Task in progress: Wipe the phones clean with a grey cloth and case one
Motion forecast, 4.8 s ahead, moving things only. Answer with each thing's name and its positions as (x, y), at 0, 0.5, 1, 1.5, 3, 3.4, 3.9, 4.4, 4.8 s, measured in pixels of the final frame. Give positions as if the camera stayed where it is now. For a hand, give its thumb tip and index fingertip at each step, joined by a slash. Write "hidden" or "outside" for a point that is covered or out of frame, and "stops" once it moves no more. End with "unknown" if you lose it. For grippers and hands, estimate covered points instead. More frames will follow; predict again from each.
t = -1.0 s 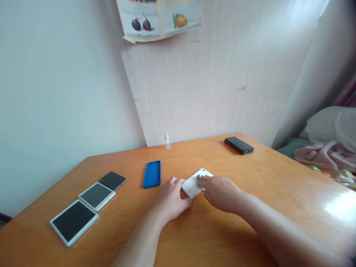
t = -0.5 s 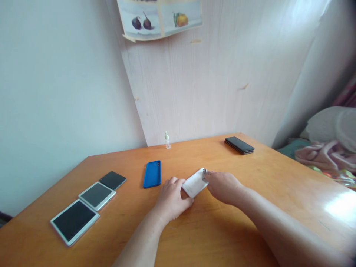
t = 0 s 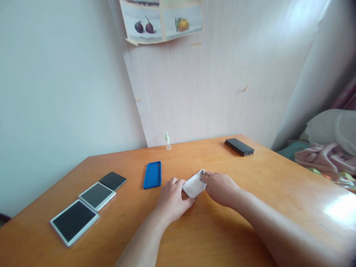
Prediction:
grey cleaning cloth: (202, 175) (194, 179) (184, 186) (189, 180) (205, 181) (198, 186) (200, 184) (204, 184) (200, 178)
left hand: (191, 200)/(188, 188) (191, 199)/(182, 177) (190, 198)/(181, 175) (191, 198)/(182, 175) (192, 200)/(189, 187) (192, 198)/(189, 190) (192, 199)/(188, 188) (192, 198)/(189, 189) (195, 193)/(188, 183)
right hand: (208, 187)/(204, 185) (202, 191)/(192, 184) (194, 194)/(182, 187) (193, 190)/(187, 183) (209, 180)/(208, 182) (203, 186)/(198, 180) (204, 181)/(204, 182) (206, 180)/(206, 181) (199, 171)/(204, 175)

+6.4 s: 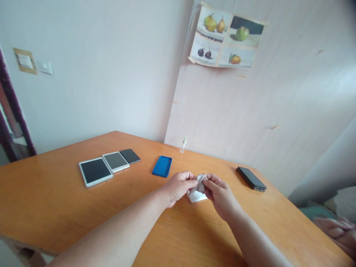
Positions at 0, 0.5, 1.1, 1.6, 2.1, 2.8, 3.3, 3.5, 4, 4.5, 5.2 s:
white smartphone: (199, 196) (199, 196) (203, 190) (203, 189) (203, 187) (203, 185) (203, 185) (203, 182) (205, 183) (206, 184) (203, 186)
grey cleaning cloth: (199, 184) (196, 183) (216, 186) (217, 178) (221, 174) (214, 180) (214, 180) (195, 185) (195, 191) (198, 189) (214, 181)
left hand: (201, 182)/(198, 184) (197, 178)/(195, 180) (194, 201)/(194, 193) (196, 185)/(191, 194) (195, 189)/(191, 194) (195, 188)/(192, 193) (196, 189)/(192, 193) (195, 187)/(194, 192) (196, 188)/(195, 195) (197, 188)/(193, 196) (197, 190)/(191, 196)
right hand: (203, 178)/(202, 180) (198, 181)/(196, 181) (217, 182)/(218, 188) (218, 176)/(217, 180) (222, 173)/(220, 175) (215, 177)/(212, 177) (215, 176)/(212, 176) (201, 183)/(195, 182) (198, 185)/(191, 185) (202, 181)/(198, 187) (215, 176)/(212, 182)

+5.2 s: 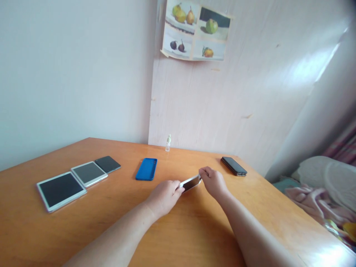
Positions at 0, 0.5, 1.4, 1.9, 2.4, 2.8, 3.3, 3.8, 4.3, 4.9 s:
grey cleaning cloth: (200, 177) (198, 179) (202, 175) (202, 173) hidden hidden hidden hidden hidden (192, 179)
right hand: (201, 171)/(199, 177) (198, 173)/(197, 180) (203, 170)/(204, 177) (202, 170)/(203, 176) (203, 170)/(201, 176) (201, 171)/(198, 175) (200, 171)/(197, 176) (198, 173)/(194, 177) (197, 173)/(194, 177) (194, 174)/(192, 180)

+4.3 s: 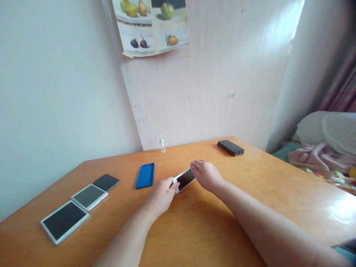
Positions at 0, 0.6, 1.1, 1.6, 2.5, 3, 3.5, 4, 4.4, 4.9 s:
grey cleaning cloth: hidden (189, 173) (179, 181) (179, 180) (190, 172) (178, 182) (179, 184) (197, 165) (193, 170) (195, 172)
left hand: (179, 183)/(176, 191) (179, 183)/(176, 192) (179, 184)/(178, 191) (180, 184)/(178, 192) (181, 185)/(178, 193) (180, 185)/(179, 192) (180, 184)/(179, 193) (180, 184)/(178, 191) (176, 185)/(177, 179) (186, 197)/(179, 187)
right hand: (192, 167)/(191, 171) (190, 169)/(189, 175) (182, 178)/(181, 183) (182, 177)/(181, 182) (191, 167)/(192, 174) (182, 178)/(182, 184) (182, 178)/(180, 183) (198, 161)/(196, 166) (194, 167)/(192, 169) (196, 168)/(193, 168)

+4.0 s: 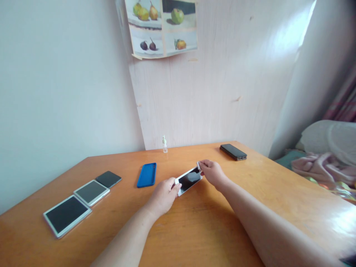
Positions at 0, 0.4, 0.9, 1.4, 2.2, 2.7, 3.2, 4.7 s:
white smartphone: (189, 179) (188, 183) stops
grey cleaning cloth: (199, 167) (195, 172) (196, 175) (197, 173) (178, 184) (182, 180) (189, 175) (198, 182)
left hand: (181, 185)/(179, 192) (177, 186)/(178, 180) (187, 199)/(180, 188) (191, 200)/(180, 190) (185, 198)/(177, 187) (185, 197)/(174, 174) (186, 199)/(171, 170) (186, 199)/(178, 179)
right hand: (200, 163)/(198, 168) (196, 169)/(194, 171) (197, 171)/(195, 170) (197, 171)/(195, 172) (183, 190)/(178, 186) (185, 185)/(181, 181) (190, 182)/(187, 177) (200, 186)/(197, 185)

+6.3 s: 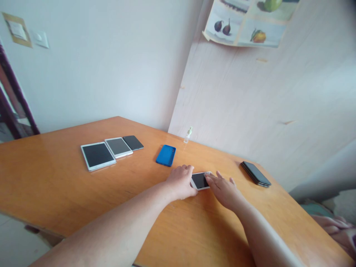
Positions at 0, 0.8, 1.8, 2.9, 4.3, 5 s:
grey cleaning cloth: (207, 175) (195, 178) (202, 173) (204, 173) (208, 179) (205, 184)
left hand: (197, 192)/(193, 175) (195, 188)/(194, 169) (196, 190)/(194, 166) (197, 191)/(195, 168) (199, 193)/(195, 171) (199, 193)/(195, 173)
right hand: (207, 180)/(203, 176) (195, 182)/(189, 176) (202, 179)/(199, 172) (203, 179)/(200, 173) (206, 186)/(202, 183) (206, 190)/(202, 189)

